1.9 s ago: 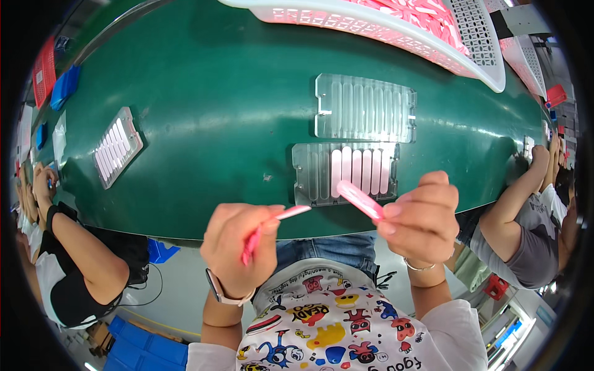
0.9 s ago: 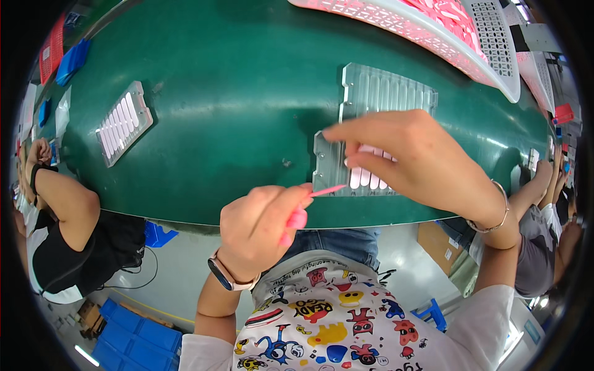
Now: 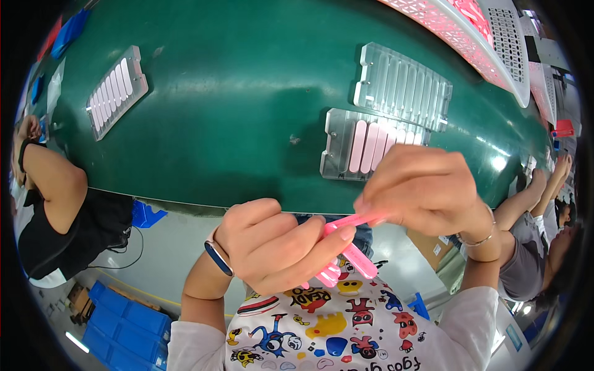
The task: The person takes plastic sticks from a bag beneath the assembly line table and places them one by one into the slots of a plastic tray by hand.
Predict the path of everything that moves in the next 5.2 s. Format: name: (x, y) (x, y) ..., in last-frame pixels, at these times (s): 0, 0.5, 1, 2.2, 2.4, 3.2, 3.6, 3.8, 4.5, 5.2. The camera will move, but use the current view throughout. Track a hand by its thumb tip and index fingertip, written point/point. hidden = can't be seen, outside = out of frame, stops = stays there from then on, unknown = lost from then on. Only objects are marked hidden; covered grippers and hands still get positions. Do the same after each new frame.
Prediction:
bunch of pink plastic sticks: (329, 264) (311, 248) (332, 248) (351, 192) (341, 195) (347, 200) (368, 230) (368, 237) (352, 205) (322, 175)
pink plastic stick: (353, 222) (344, 141) stops
pink plastic stick: hidden hidden (352, 242) (452, 96) (451, 100) (433, 104) stops
pink plastic stick: hidden hidden hidden hidden hidden hidden hidden (389, 224) (396, 199) (459, 109)
left hand: (326, 235)/(341, 227) (312, 229)/(315, 209) (336, 216)/(347, 203) (342, 190)/(377, 145) (330, 196)/(363, 150) (356, 192)/(358, 173) (378, 222)/(382, 206) (394, 235)/(399, 212) (385, 202)/(382, 195) (356, 172)/(364, 169)
right hand: (370, 226)/(359, 194) (360, 128)/(350, 105) (366, 245)/(364, 248) (462, 88)/(460, 79) (461, 92)/(460, 85) (440, 98)/(446, 76) (395, 244)/(399, 229) (409, 227)/(416, 213) (408, 200)/(412, 184) (481, 111)/(475, 107)

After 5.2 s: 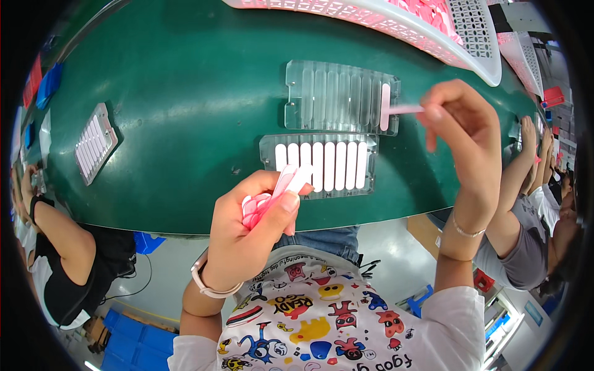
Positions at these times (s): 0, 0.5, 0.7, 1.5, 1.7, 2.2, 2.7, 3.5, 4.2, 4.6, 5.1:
bunch of pink plastic sticks: (263, 203) (258, 227) (249, 242) (282, 257) (331, 235) (328, 218) (326, 220) (298, 192) (299, 221) (301, 234) (266, 188)
pink plastic stick: (405, 109) (383, 92) (378, 99) stops
pink plastic stick: hidden hidden hidden hidden hidden hidden (364, 204) (378, 98) (361, 102) stops
pink plastic stick: hidden hidden hidden hidden hidden hidden hidden hidden hidden (353, 213) (405, 124)
left hand: (292, 197)/(307, 191) (295, 215)/(297, 197) (285, 231)/(287, 212) (316, 239)/(319, 221) (307, 225)/(336, 207) (305, 211)/(330, 180) (334, 212)/(356, 185) (287, 179)/(310, 155) (304, 199)/(325, 180) (329, 207)/(347, 190) (312, 179)/(323, 174)
right hand: (434, 107)/(427, 103) (393, 93)/(387, 79) (390, 93)/(394, 63) (384, 99)/(395, 81) (387, 95)/(399, 79) (379, 99)/(401, 82) (373, 210)/(373, 193) (390, 90)/(397, 83) (369, 183)/(365, 153) (370, 216)/(370, 207) (387, 157)/(404, 147)

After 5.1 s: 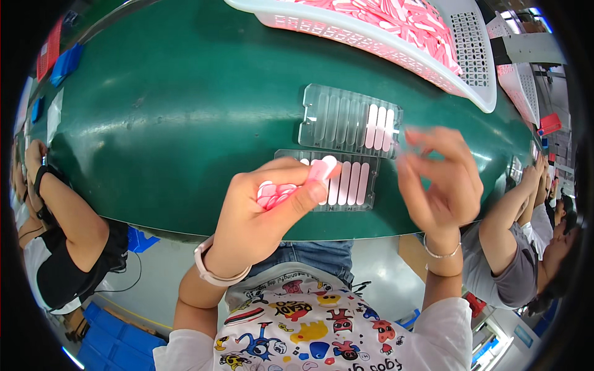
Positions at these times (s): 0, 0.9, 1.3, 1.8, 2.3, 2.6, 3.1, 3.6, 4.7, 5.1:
bunch of pink plastic sticks: (278, 193) (282, 207) (302, 220) (289, 227) (281, 202) (285, 198) (282, 199) (281, 197) (253, 183) (252, 181)
pink plastic stick: (406, 144) (365, 121) stops
pink plastic stick: hidden (378, 179) (355, 115) stops
pink plastic stick: hidden hidden hidden (336, 218) (360, 96) (345, 114) (342, 114) (335, 117) stops
pink plastic stick: hidden hidden hidden hidden hidden hidden hidden (323, 185) (367, 95) (365, 101)
left hand: (322, 187)/(330, 185) (328, 203)/(331, 196) (298, 229)/(326, 188) (335, 255)/(343, 229) (284, 159)/(328, 160) (296, 185)/(321, 154) (299, 188)/(316, 179) (313, 192)/(321, 191) (285, 172)/(274, 187) (283, 169)/(270, 187)
right hand: (388, 173)/(403, 163) (394, 162)/(396, 159) (360, 108)/(366, 91) (356, 214)/(345, 200) (380, 113)/(376, 101) (353, 146)/(352, 129) (353, 150)/(352, 132) (326, 202)/(310, 175) (343, 114)/(355, 85) (375, 121)/(364, 97)

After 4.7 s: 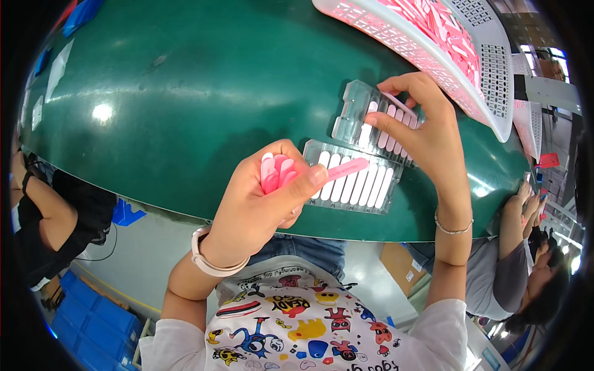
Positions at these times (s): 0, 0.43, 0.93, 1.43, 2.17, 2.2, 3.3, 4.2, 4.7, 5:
bunch of pink plastic sticks: (278, 173) (278, 171) (277, 175) (290, 175) (321, 156) (319, 159) (347, 150) (330, 143) (253, 210) (265, 177)
clear slotted plastic tray: (351, 177) (351, 177) (351, 177) (351, 177) (351, 177) (351, 177) (351, 177) (353, 178) (350, 182) (307, 171)
clear slotted plastic tray: (377, 122) (377, 122) (377, 122) (377, 122) (377, 122) (377, 122) (377, 122) (385, 124) (378, 128) (323, 101)
pink plastic stick: (400, 105) (398, 110) (381, 134) (377, 120) (377, 120) (377, 120) (377, 120) (377, 120) hidden hidden
pink plastic stick: (344, 169) (342, 167) (340, 171) (354, 173) (359, 114) (358, 113) (358, 111) (358, 111) hidden hidden
left hand: (315, 167)/(299, 181) (315, 165)/(296, 181) (312, 169)/(294, 185) (325, 164)/(309, 186) (334, 147)/(349, 124) (332, 151)/(351, 126) (358, 152)/(372, 127) (343, 153)/(370, 119) (275, 210)/(265, 158) (277, 183)/(265, 117)
right hand: (373, 118)/(390, 92) (403, 132)/(398, 106) (393, 133)/(380, 117) (364, 181)/(364, 157) (361, 127)/(376, 91) (361, 127)/(378, 90) (408, 144)/(417, 125) (392, 179)/(430, 128) (380, 217)/(428, 129) (350, 203)/(393, 99)

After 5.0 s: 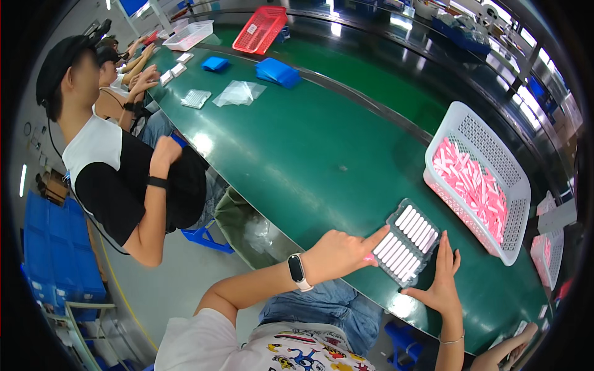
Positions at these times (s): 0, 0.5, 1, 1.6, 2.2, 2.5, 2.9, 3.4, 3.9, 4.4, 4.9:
bunch of pink plastic sticks: (369, 258) (308, 229) (354, 187) (394, 146) hidden hidden hidden (354, 243) (394, 277) (397, 278) (394, 289)
clear slotted plastic tray: (397, 258) (305, 167) (269, 141) stops
clear slotted plastic tray: (415, 227) (327, 144) (283, 117) stops
clear slotted plastic tray: (196, 98) (196, 98) (196, 98) (196, 98) (196, 98) (196, 98) (348, 166) (402, 261) (420, 270) stops
pink plastic stick: hidden hidden hidden hidden hidden hidden hidden hidden (408, 280) (426, 289) (421, 289)
left hand: (372, 265)/(386, 226) (325, 224)/(316, 227) (386, 172)/(379, 169) (393, 141)/(384, 145) (395, 144)/(385, 146) (389, 135)/(378, 134) (351, 146)/(329, 140) (374, 235)/(381, 243) (408, 281)/(411, 282) (411, 282)/(414, 283) (410, 298)/(410, 297)
right hand: (402, 296)/(446, 236) (325, 199)/(359, 143) (373, 181)/(376, 163) (303, 271)/(305, 268) (294, 282)/(297, 271) (287, 309)/(292, 297) (317, 282)/(324, 264) (399, 281)/(416, 255) (410, 286)/(415, 272) (438, 285)/(441, 277) (431, 285)/(433, 278)

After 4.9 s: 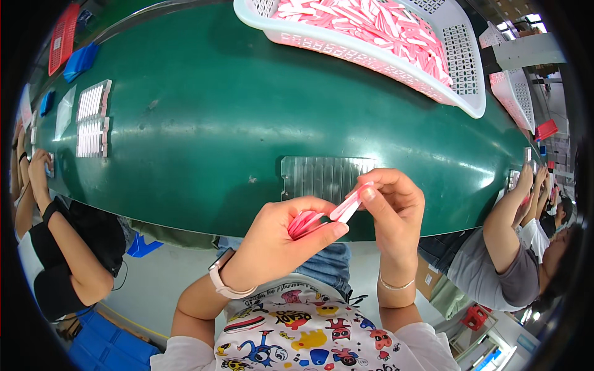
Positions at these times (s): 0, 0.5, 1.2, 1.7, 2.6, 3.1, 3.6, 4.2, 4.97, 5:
bunch of pink plastic sticks: (304, 224) (311, 244) (307, 245) (310, 249) (287, 221) (287, 220) (298, 199) (312, 217) (275, 197) (275, 197)
pink plastic stick: (351, 201) (391, 177) (364, 177) (363, 184) stops
pink plastic stick: hidden (333, 231) (330, 226) (335, 230) (356, 188) (357, 179) stops
pink plastic stick: hidden hidden hidden hidden hidden hidden (314, 180) (342, 205) (356, 200) (356, 200)
left hand: (337, 226)/(338, 222) (304, 245)/(321, 223) (303, 239)/(321, 218) (306, 244)/(326, 220) (283, 201)/(319, 194) (285, 171)/(297, 191) (286, 183)/(329, 176) (329, 220)/(347, 233) (292, 193)/(305, 198) (291, 193)/(305, 198)
right hand: (361, 194)/(360, 181) (403, 172)/(402, 165) (370, 167)/(371, 151) (368, 184)/(370, 157) (352, 217)/(357, 201) (309, 261)/(306, 256) (315, 228)/(311, 219) (340, 208)/(338, 190) (375, 197)/(380, 183) (371, 205)/(377, 188)

